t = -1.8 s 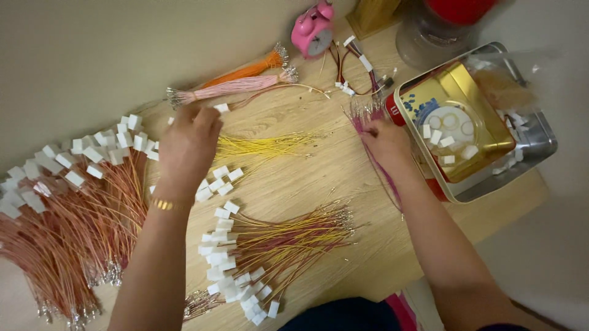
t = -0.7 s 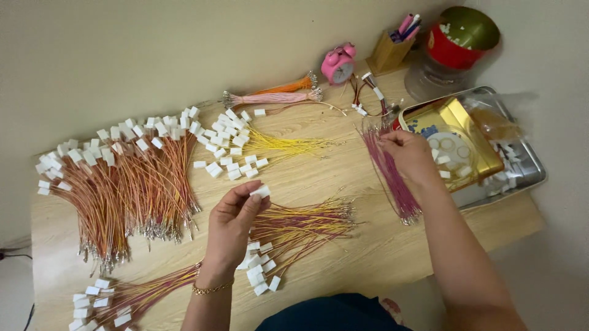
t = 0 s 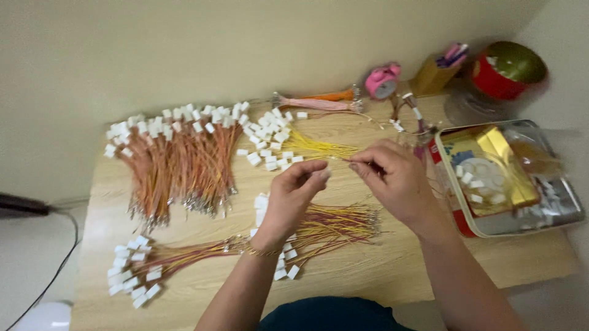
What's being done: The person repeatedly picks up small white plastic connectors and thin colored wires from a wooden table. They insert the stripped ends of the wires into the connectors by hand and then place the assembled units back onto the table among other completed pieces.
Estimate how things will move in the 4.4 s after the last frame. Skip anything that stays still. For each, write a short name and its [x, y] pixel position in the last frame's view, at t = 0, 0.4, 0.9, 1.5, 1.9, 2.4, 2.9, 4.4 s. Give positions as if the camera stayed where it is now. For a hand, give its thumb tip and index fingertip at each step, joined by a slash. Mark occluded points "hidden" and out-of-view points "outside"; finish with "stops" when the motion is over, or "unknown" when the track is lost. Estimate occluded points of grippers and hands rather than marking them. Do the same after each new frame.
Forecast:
white connector with yellow wire: [322, 171] [318, 175] [321, 180] [311, 178] [308, 181] [310, 182] [304, 173] [311, 174]
purple wire: [377, 166] [355, 178] [355, 175] [359, 183] [342, 190] [351, 183] [377, 176] [359, 179]
left hand: [326, 178]/[322, 165] [315, 170]/[318, 167] [314, 172]/[320, 175] [308, 170]/[311, 168] [306, 174]/[310, 172] [308, 177]/[312, 174] [297, 177]/[302, 161] [298, 175]/[303, 163]
right hand: [355, 164]/[352, 159] [332, 176]/[331, 176] [330, 170]/[332, 170] [404, 160]/[409, 158] [375, 156]/[370, 151] [322, 180]/[319, 177] [355, 167]/[356, 164] [343, 170]/[342, 175]

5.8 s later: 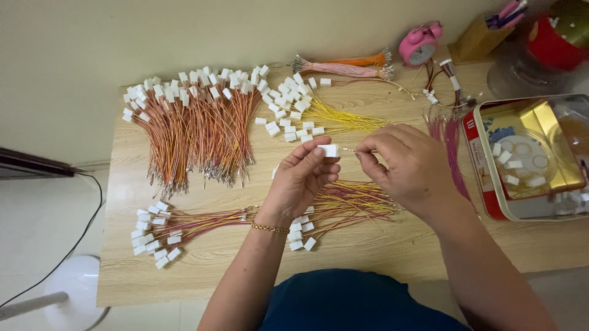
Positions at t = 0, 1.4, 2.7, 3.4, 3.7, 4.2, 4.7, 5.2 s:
white connector with yellow wire: [328, 151] [331, 158] [326, 165] [323, 166] [325, 167] [322, 169] [279, 183] hidden
purple wire: [384, 160] [383, 165] [381, 156] [380, 159] [381, 158] [377, 160] [330, 191] hidden
left hand: [317, 150]/[327, 138] [322, 155]/[329, 147] [320, 163]/[325, 154] [316, 164]/[320, 154] [320, 167]/[322, 157] [316, 167]/[317, 156] [286, 190]/[283, 183] [263, 145]/[263, 137]
right hand: [363, 147]/[365, 154] [351, 155]/[356, 159] [344, 165]/[347, 169] [344, 166]/[343, 167] [343, 167]/[342, 171] [343, 168]/[341, 173] [352, 199]/[349, 197] [373, 176]/[369, 172]

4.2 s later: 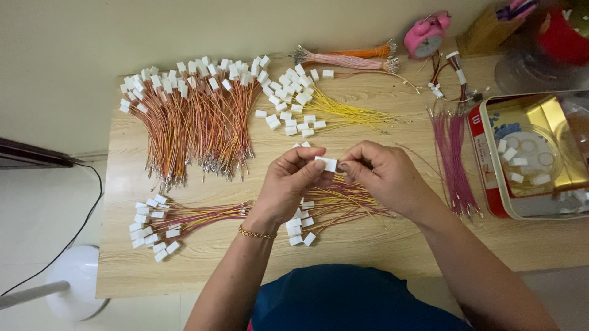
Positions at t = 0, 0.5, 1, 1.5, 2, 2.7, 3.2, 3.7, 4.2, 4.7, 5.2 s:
white connector with yellow wire: [326, 165] [281, 175] hidden hidden hidden hidden hidden hidden hidden hidden hidden
purple wire: [384, 156] [333, 185] hidden hidden hidden hidden hidden hidden hidden hidden hidden
white connector with yellow wire: [272, 121] [272, 121] [272, 121] [267, 113] [332, 51] [313, 115] [326, 144] [318, 143] [327, 146] [328, 150] [337, 154]
purple wire: [429, 167] [429, 167] [429, 167] [429, 167] [429, 167] [429, 167] [430, 171] [446, 161] [388, 161] [386, 162] [383, 163]
left hand: [320, 163]/[321, 151] [289, 183]/[286, 176] [266, 136]/[266, 128] [272, 129]/[269, 122] [333, 80]/[330, 55] [284, 137]/[283, 123] [291, 152]/[293, 149] [308, 151]/[313, 141] [312, 147]/[318, 138] [314, 149]/[323, 141] [321, 153]/[329, 146]
right hand: [348, 164]/[345, 169] [356, 193]/[353, 191] [378, 170]/[374, 166] [376, 169]/[373, 165] [339, 110]/[360, 72] [411, 130]/[414, 121] [401, 154]/[407, 154] [443, 137]/[445, 130] [360, 150]/[363, 152] [360, 149]/[363, 153] [358, 153]/[363, 158]

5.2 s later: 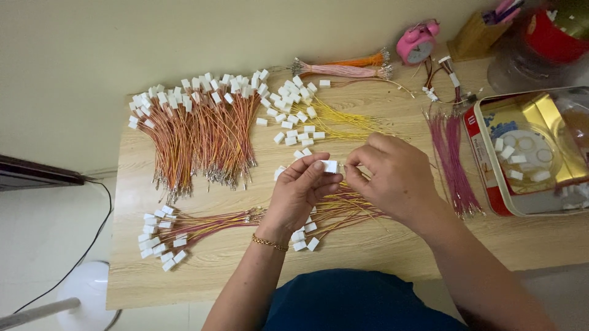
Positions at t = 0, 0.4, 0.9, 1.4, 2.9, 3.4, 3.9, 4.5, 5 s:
white connector with yellow wire: hidden hidden hidden hidden hidden hidden [279, 110] [292, 156] [315, 139]
left hand: [318, 164]/[326, 156] [321, 166]/[327, 156] [324, 168]/[327, 157] [312, 166]/[316, 155] [279, 162]/[277, 158] [269, 134]/[268, 122] [283, 115]/[278, 107] [289, 162]/[292, 155] [313, 144]/[312, 131]
right hand: [354, 162]/[358, 167] [351, 166]/[358, 172] [346, 164]/[354, 169] [341, 167]/[343, 170] [356, 188]/[355, 184] [424, 157]/[424, 154] [443, 137]/[446, 137] [428, 134]/[441, 141] [452, 118]/[452, 110]

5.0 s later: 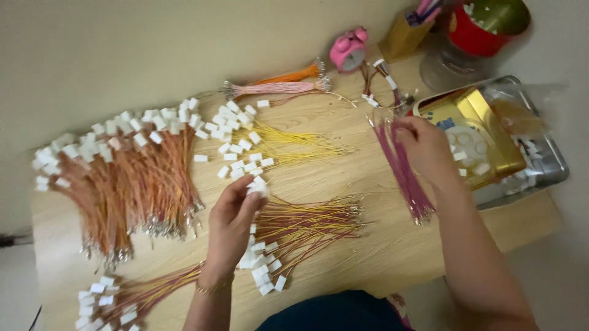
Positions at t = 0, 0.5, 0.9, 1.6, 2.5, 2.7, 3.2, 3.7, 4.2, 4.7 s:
white connector with yellow wire: [257, 188] [265, 193] [261, 197] [260, 200] [269, 203] [273, 207] [272, 207] [271, 215] [241, 216] hidden
purple wire: [408, 147] [329, 196] [318, 208] [315, 205] [320, 207] [324, 205] [325, 197] [323, 208] [296, 210] hidden
left hand: [255, 195]/[252, 178] [253, 192]/[258, 176] [242, 194]/[255, 185] [247, 195]/[254, 186] [253, 198]/[265, 190] [258, 200]/[269, 193] [262, 201]/[268, 198] [262, 209]/[266, 205] [242, 219]/[241, 217] [239, 152]/[244, 136]
right hand: [395, 139]/[393, 130] [301, 195]/[298, 191] [290, 205]/[287, 206] [289, 199]/[291, 204] [294, 201]/[297, 208] [290, 203]/[295, 211] [283, 208]/[290, 211] [282, 214]/[286, 212] [309, 208]/[306, 207] [365, 164]/[366, 161]

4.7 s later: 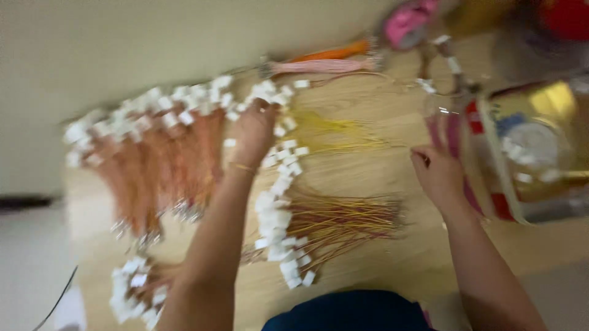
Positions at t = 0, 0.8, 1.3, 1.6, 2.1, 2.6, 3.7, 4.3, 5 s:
white connector with yellow wire: hidden [289, 145] [288, 157] [291, 167] [295, 192] [297, 202] [307, 214] [289, 198] hidden
purple wire: hidden [450, 148] [574, 102] [460, 170] [368, 210] [371, 222] [377, 218] [366, 188] hidden
left hand: [270, 127]/[277, 110] [293, 152]/[292, 139] [289, 164]/[287, 150] [287, 178]/[290, 156] [285, 199]/[285, 187] [286, 201]/[290, 181] [307, 215]/[306, 190] [291, 201]/[290, 182] [281, 133]/[283, 128]
right hand: [413, 158]/[414, 153] [439, 119]/[438, 118] [579, 83]/outside [430, 161]/[429, 151] [334, 199]/[336, 200] [338, 208]/[344, 217] [328, 209]/[337, 216] [326, 198]/[320, 183] [378, 161]/[375, 156]

